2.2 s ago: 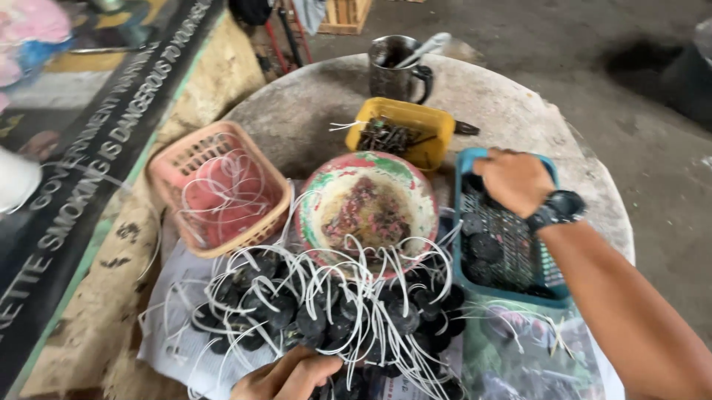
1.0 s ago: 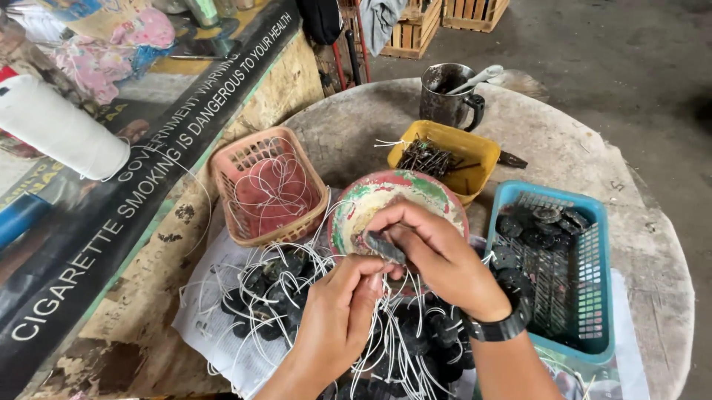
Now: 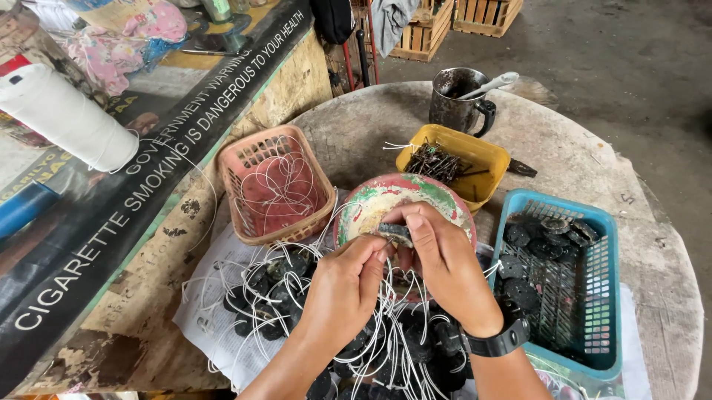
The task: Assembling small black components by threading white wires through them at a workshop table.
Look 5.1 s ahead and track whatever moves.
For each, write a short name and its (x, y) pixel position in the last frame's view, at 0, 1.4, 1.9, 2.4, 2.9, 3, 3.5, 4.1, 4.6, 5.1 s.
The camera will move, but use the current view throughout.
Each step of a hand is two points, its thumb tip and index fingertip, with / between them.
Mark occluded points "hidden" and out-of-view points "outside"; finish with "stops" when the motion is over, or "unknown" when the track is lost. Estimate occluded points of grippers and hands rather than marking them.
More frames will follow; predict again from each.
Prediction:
black rubber disc: (395, 232) (370, 235) (212, 322) (170, 377) (142, 394) (153, 386) (204, 362) (313, 311) (356, 334) (348, 347)
knotted white string loop: hidden hidden hidden hidden hidden (261, 172) (282, 172) (359, 302) (397, 278) (378, 280)
left hand: (381, 253)/(385, 256) (368, 248)/(375, 259) (216, 326)/(239, 337) (162, 379)/(203, 376) (139, 386)/(178, 385) (146, 382)/(185, 382) (203, 361)/(229, 371) (307, 319)/(309, 329) (355, 332)/(353, 343) (347, 342)/(354, 344)
right hand: (412, 216)/(387, 225) (383, 230)/(379, 211) (416, 216)/(415, 222) (269, 195)/(278, 194) (286, 183)/(295, 190) (273, 161)/(278, 175) (288, 143)/(292, 144) (362, 233)/(364, 229) (401, 201)/(408, 207) (399, 200)/(406, 204)

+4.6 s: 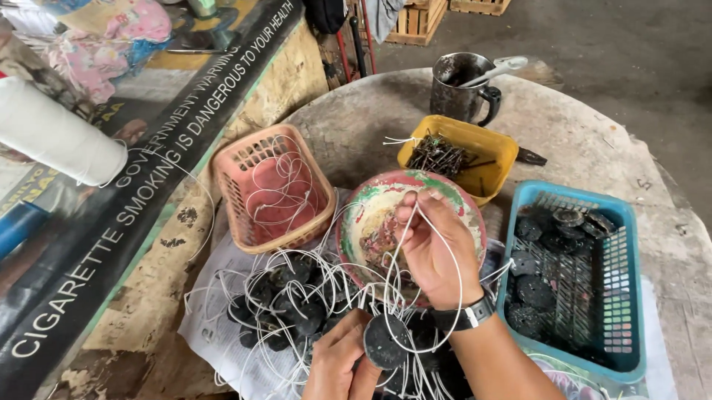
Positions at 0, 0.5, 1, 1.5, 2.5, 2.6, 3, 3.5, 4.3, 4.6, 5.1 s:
black rubber disc: (386, 341) (381, 358) (357, 325) (400, 224) (556, 174) (559, 173) (544, 178) (504, 177) (480, 185) stops
knotted white string loop: (423, 278) (402, 280) (446, 272) (452, 216) (550, 204) (551, 203) (541, 208) (512, 209) (501, 201) (484, 213) (494, 219)
small rusty nail: hidden hidden hidden hidden hidden hidden hidden (459, 196) (450, 212) (447, 209) (440, 203)
left hand: (386, 339)/(382, 350) (381, 354)/(386, 354) (363, 336)/(376, 333) (399, 235)/(399, 252) (427, 249)/(419, 253) (406, 253)/(412, 259) (396, 257)/(406, 269) (432, 210)/(440, 199) (454, 203)/(462, 174) (457, 203)/(460, 170) (471, 204)/(463, 188)
right hand: (422, 196)/(430, 202) (419, 195)/(428, 199) (558, 180)/(570, 170) (488, 244)/(494, 201) (578, 178)/(567, 163) (579, 177)/(568, 162) (571, 184)/(548, 168) (518, 187)/(513, 172) (498, 199)/(493, 173) (485, 200)/(488, 181) (488, 199)/(493, 183)

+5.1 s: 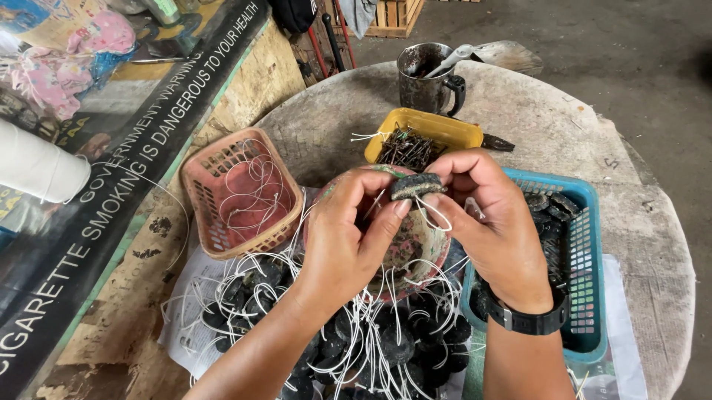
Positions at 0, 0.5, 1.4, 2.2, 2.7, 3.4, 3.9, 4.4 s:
black rubber disc: (416, 186) (408, 188) (384, 327) hidden hidden hidden hidden hidden
black rubber disc: hidden hidden hidden hidden hidden (361, 226) (370, 221) (280, 269)
knotted white string loop: (435, 216) (418, 222) (439, 264) hidden hidden hidden hidden hidden
thin hook needle tool: hidden hidden hidden hidden hidden (337, 268) (360, 235) (279, 261)
left hand: (404, 203)/(397, 187) (398, 201)/(399, 179) (374, 331)/(369, 319) (344, 396)/(349, 388) outside (322, 287)/(332, 286) (353, 250)/(352, 257) (277, 288)/(292, 306)
right hand: (428, 196)/(432, 179) (438, 193)/(430, 184) (515, 159)/(494, 160) (537, 147)/(527, 147) (501, 221)/(494, 199) (376, 238)/(372, 223) (383, 235)/(391, 221) (363, 257)/(356, 227)

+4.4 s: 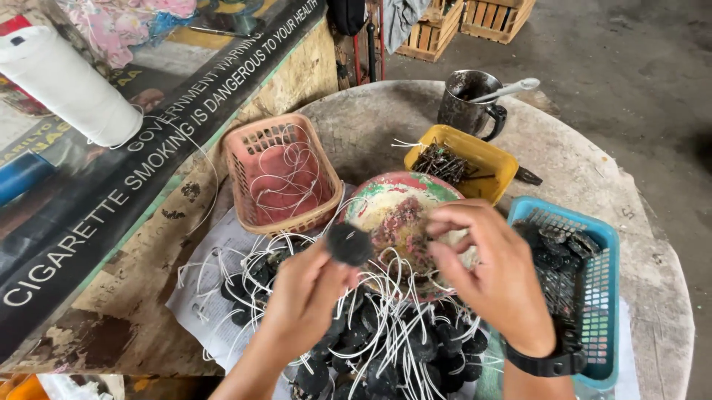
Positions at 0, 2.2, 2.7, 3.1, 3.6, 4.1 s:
black rubber disc: (349, 243) hidden hidden hidden (248, 283) (322, 294)
knotted white string loop: hidden hidden (259, 120) (276, 139) (309, 208) (356, 254)
right hand: (432, 245)/(431, 216) (279, 187)/(290, 187) (258, 94)/(262, 92) (301, 105)/(301, 105) (343, 158)/(330, 162) (387, 218)/(383, 214)

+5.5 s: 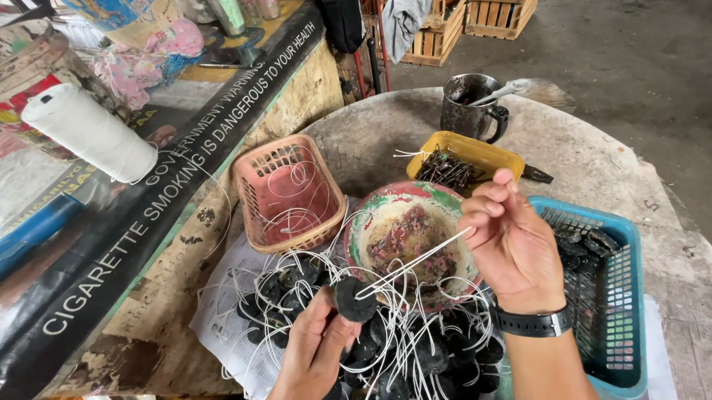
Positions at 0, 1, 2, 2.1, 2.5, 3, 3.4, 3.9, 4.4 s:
black rubber disc: (355, 299) (505, 215) (530, 190) (523, 190) (502, 196) (492, 201) (483, 201) (477, 201) (478, 313)
knotted white string loop: (414, 263) hidden (525, 203) (519, 201) (501, 200) (496, 209) (483, 207) (474, 208) hidden
small rusty nail: hidden hidden hidden (439, 211) (486, 190) (486, 200) (481, 206) (481, 212) (479, 332)
left hand: (351, 312)/(361, 322) (475, 271)/(472, 300) (430, 229)/(428, 235) (423, 226)/(442, 198) (466, 187)/(461, 184) (466, 187)/(463, 190) (473, 195)/(457, 191) (464, 200)/(456, 197) (463, 312)/(455, 299)
right hand: (509, 187)/(505, 175) (520, 223)/(501, 202) (541, 200)/(528, 181) (535, 200)/(528, 179) (515, 203)/(513, 176) (512, 204)/(495, 175) (504, 203)/(484, 176) (507, 195)/(486, 172) (506, 186)/(489, 171)

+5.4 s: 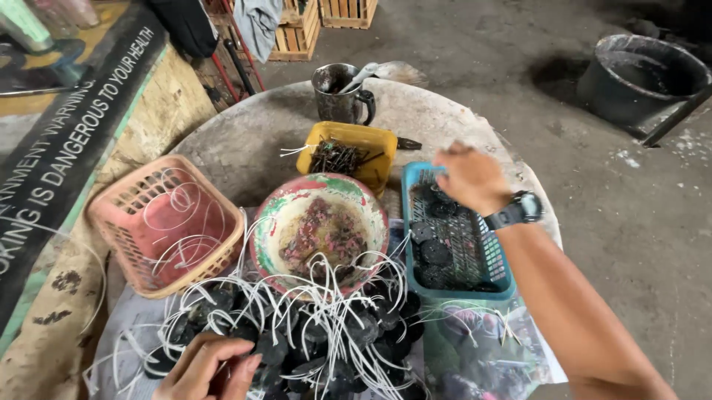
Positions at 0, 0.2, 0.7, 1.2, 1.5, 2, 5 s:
black rubber disc: hidden hidden (396, 167) (289, 235) (292, 232) (288, 247) outside
left hand: (255, 348)/(249, 350) (238, 365)/(236, 360) (212, 389)/(234, 361) (270, 274)/(277, 260) (282, 251)/(278, 254) (288, 261)/(285, 269) outside
right hand: (438, 176)/(437, 169) (441, 191)/(429, 185) (407, 162)/(395, 151) (305, 230)/(286, 220) (309, 216)/(286, 230) (297, 254)/(276, 236) (144, 190)/(131, 195)

